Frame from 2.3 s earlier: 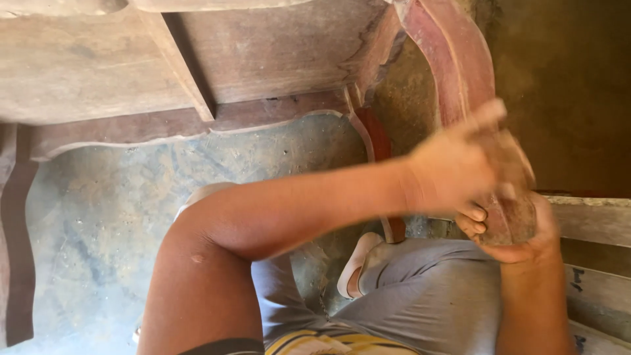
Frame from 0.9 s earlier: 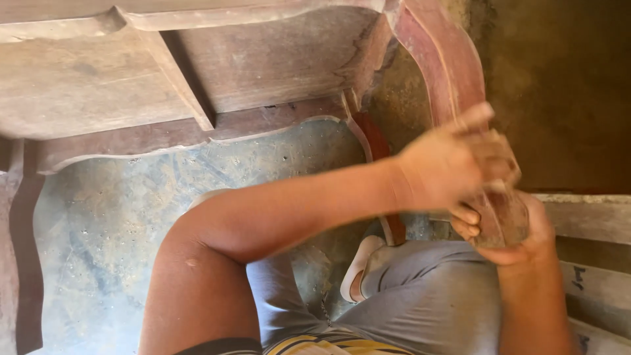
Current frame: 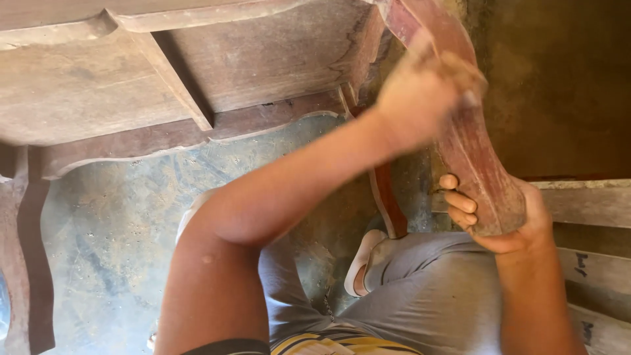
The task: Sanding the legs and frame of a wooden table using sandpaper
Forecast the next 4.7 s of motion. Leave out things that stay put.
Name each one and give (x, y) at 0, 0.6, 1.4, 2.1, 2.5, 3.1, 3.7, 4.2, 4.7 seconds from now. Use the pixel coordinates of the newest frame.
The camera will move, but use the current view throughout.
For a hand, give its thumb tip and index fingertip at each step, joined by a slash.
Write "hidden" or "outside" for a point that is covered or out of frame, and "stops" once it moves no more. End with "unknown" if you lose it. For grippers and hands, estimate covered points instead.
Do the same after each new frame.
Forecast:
wooden table with curved legs: (217, 79) (208, 72) (212, 66) (221, 79) (199, 104) (183, 114) (177, 115) (182, 109) (189, 118)
folded piece of sandpaper: (467, 83) (501, 181) outside hidden hidden (440, 96) (409, 45) (427, 85) (419, 53)
left hand: (445, 119)/(474, 99) (467, 189)/(488, 178) (396, 15)/outside (481, 167)/(488, 155) (471, 213)/(491, 193) (437, 127)/(436, 95) (426, 68)/(408, 37) (426, 104)/(426, 72) (426, 76)/(421, 51)
right hand: (494, 176)/(459, 158) (493, 187)/(466, 175) (476, 182)/(448, 162) (480, 188)/(459, 182) (517, 189)/(476, 191) (491, 210)/(453, 177) (482, 212)/(434, 205) (489, 213)/(441, 209) (495, 201)/(448, 186)

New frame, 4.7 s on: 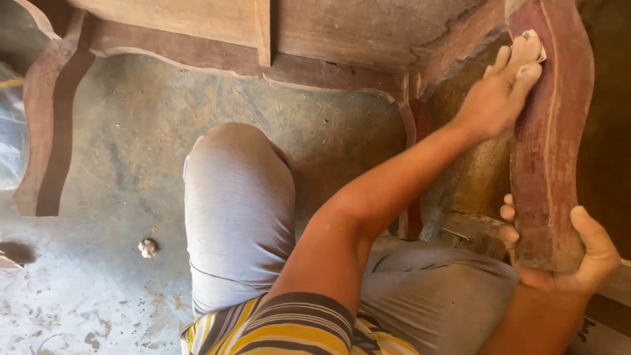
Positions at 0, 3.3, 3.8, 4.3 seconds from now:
wooden table with curved legs: (276, 32) (306, 44) (311, 71) (304, 16)
folded piece of sandpaper: (533, 47) hidden hidden outside
left hand: (536, 72)/(530, 47) outside outside outside

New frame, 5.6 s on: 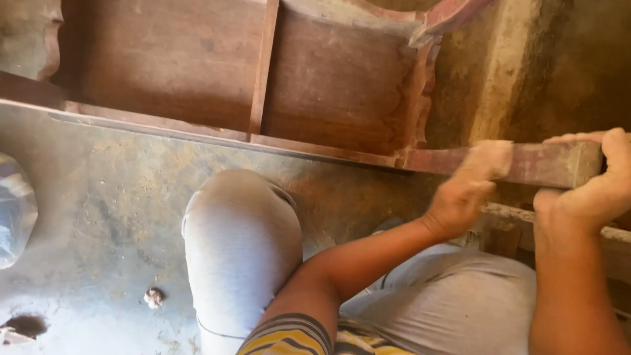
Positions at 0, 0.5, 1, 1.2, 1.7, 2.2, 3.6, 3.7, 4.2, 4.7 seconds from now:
wooden table with curved legs: (264, 74) (255, 76) (273, 73) (282, 76) (286, 76) (281, 79) (262, 73) (259, 74) (264, 76) (256, 75)
folded piece of sandpaper: (498, 156) (414, 160) (412, 155) (406, 173) (401, 155) (393, 169) (408, 148) (439, 145) (414, 159) (513, 155)
left hand: (486, 189)/(491, 185) (418, 170)/(418, 150) (415, 162)/(415, 154) (402, 165)/(399, 175) (395, 169)/(395, 162) (391, 182)/(388, 172) (409, 156)/(406, 144) (446, 162)/(445, 138) (417, 171)/(414, 155) (511, 191)/(531, 164)
right hand: (610, 140)/(598, 146) (617, 168)/(589, 162) (617, 167)/(584, 158) (593, 155)/(569, 164) (594, 141)/(576, 144) (587, 148)/(575, 151) (583, 152)/(561, 145) (583, 152)/(562, 146) (583, 152)/(561, 149) (571, 139)/(546, 145)

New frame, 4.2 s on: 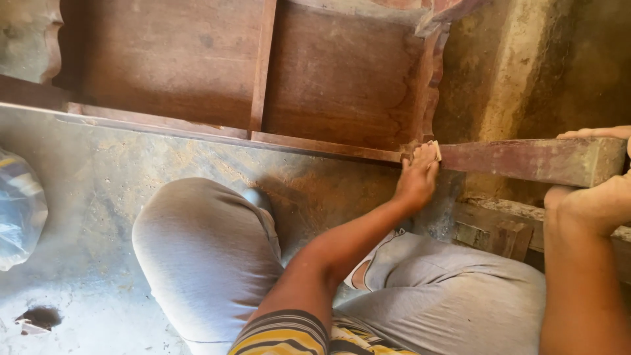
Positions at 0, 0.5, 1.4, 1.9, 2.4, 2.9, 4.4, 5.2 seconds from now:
wooden table with curved legs: (263, 69) (256, 68) (261, 76) (258, 68) (266, 62) (261, 61) (250, 67) (253, 65)
folded piece of sandpaper: (432, 152) (542, 153) (536, 173) (531, 147) (516, 141) (480, 139) (488, 148) (423, 150)
left hand: (435, 165)/(433, 148) (538, 193)/(564, 164) (518, 195)/(550, 167) (520, 195)/(544, 184) (509, 182)/(527, 156) (467, 164)/(473, 135) (485, 180)/(493, 147) (426, 169)/(432, 144)
right hand: outside/(605, 143) (618, 132)/(585, 139) (621, 137)/(593, 139) (629, 134)/(604, 146) outside outside/(629, 149) outside/(621, 142) outside/(622, 147)

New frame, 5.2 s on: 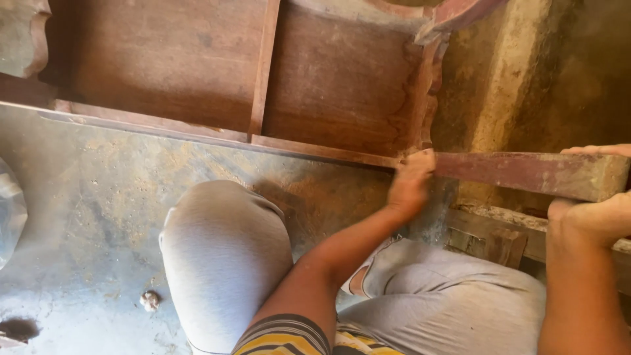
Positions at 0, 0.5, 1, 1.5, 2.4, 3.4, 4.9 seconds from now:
wooden table with curved legs: (264, 69) (263, 67) (269, 76) (277, 70) (258, 73) (256, 70) (249, 81)
folded piece of sandpaper: (422, 159) (459, 163) (560, 168) (574, 163) (550, 162) (439, 156) (453, 146)
left hand: (425, 177)/(431, 153) (460, 186)/(467, 158) (560, 209)/(589, 177) (554, 190)/(583, 158) (547, 213)/(565, 172) (440, 177)/(443, 171) (453, 159)/(460, 133)
right hand: outside/(611, 161) outside/(609, 165) (601, 150)/(575, 152) (604, 143)/(589, 156) (612, 148)/(579, 152) (630, 166)/(600, 166) (603, 114)/(583, 117)

